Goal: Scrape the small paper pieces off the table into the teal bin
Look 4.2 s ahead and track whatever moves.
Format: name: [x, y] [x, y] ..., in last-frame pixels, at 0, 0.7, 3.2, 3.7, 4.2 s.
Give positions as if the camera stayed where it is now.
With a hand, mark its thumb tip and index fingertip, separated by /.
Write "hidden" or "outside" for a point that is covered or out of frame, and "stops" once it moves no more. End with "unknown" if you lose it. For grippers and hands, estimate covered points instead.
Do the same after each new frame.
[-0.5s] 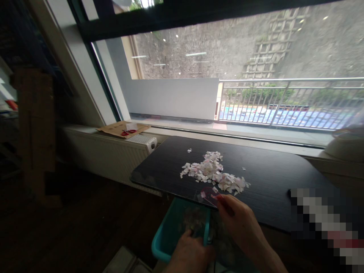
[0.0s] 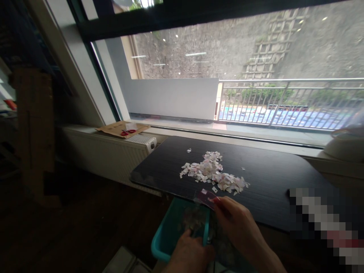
translucent red plastic scraper: [207, 199] [229, 187] [257, 203] stops
right hand: [218, 206]/[212, 209] [235, 196]/[231, 194] [266, 210]/[258, 207] [266, 210]/[260, 209] [262, 209]/[256, 208]

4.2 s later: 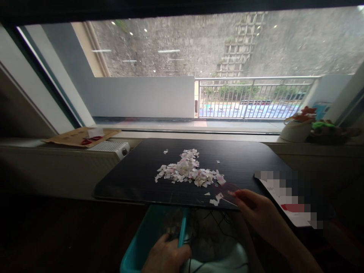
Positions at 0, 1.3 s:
right hand: [232, 199]/[228, 198] [240, 198]/[234, 195]

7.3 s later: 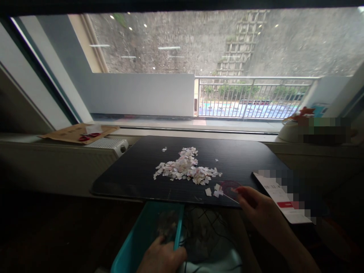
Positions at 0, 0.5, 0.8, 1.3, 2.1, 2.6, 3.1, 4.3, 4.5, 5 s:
translucent red plastic scraper: [230, 191] [222, 189] [216, 194] [230, 191] [224, 191] [225, 188] [232, 191] [223, 194] [223, 182] [220, 198]
teal bin: hidden hidden [155, 238] [161, 238] stops
right hand: [238, 196]/[234, 194] [228, 194]/[224, 192] [225, 200]/[220, 198] [238, 197]/[234, 194] [232, 194]/[229, 194] [231, 192]/[228, 191] [241, 197]/[237, 195] [233, 196]/[228, 197] [232, 187]/[228, 187] [232, 204]/[226, 205]

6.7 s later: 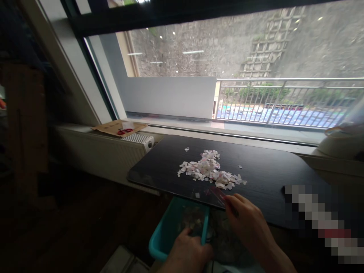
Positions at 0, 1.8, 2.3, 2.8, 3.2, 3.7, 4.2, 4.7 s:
translucent red plastic scraper: [216, 196] [239, 191] [252, 199] [254, 202] [250, 209] [243, 210] [239, 203] [243, 201]
left hand: [205, 266]/[208, 262] [198, 259]/[202, 261] [200, 263]/[206, 266] [203, 272]/[205, 266] outside/[203, 268] outside/[203, 267] stops
right hand: [227, 203]/[222, 206] [250, 197]/[244, 197] [263, 207]/[257, 206] [261, 209]/[257, 210] [262, 218]/[256, 221] [256, 220]/[251, 227] [249, 208]/[243, 210] [251, 205]/[248, 210]

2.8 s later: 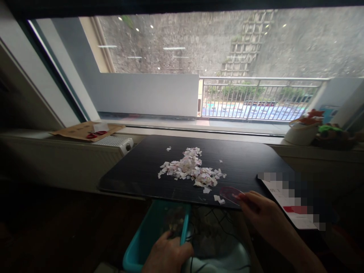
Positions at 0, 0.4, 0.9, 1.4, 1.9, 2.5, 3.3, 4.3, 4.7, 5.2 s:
translucent red plastic scraper: [231, 195] [228, 202] [222, 204] [218, 198] [222, 195] [222, 188] [220, 194] [220, 191] [221, 200] [217, 203]
right hand: [238, 200]/[234, 201] [238, 209]/[233, 212] [232, 211]/[229, 219] [227, 201]/[222, 204] [229, 198]/[227, 203] [230, 193]/[226, 193] [229, 200]/[227, 207] [228, 196]/[225, 200] [230, 204]/[227, 208] [227, 204]/[226, 210]

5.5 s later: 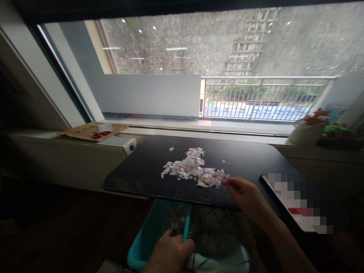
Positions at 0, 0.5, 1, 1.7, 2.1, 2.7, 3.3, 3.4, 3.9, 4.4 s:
translucent red plastic scraper: [222, 180] [215, 186] [221, 191] [231, 192] [226, 189] [229, 188] [227, 189] [227, 192] [232, 189] [230, 195]
right hand: [227, 186]/[224, 188] [224, 188]/[222, 193] [231, 192]/[227, 193] [238, 198]/[235, 201] [233, 195]/[231, 198] [237, 195]/[233, 196] [232, 195]/[228, 197] [233, 197]/[231, 200] [240, 196]/[237, 197] [237, 200]/[235, 203]

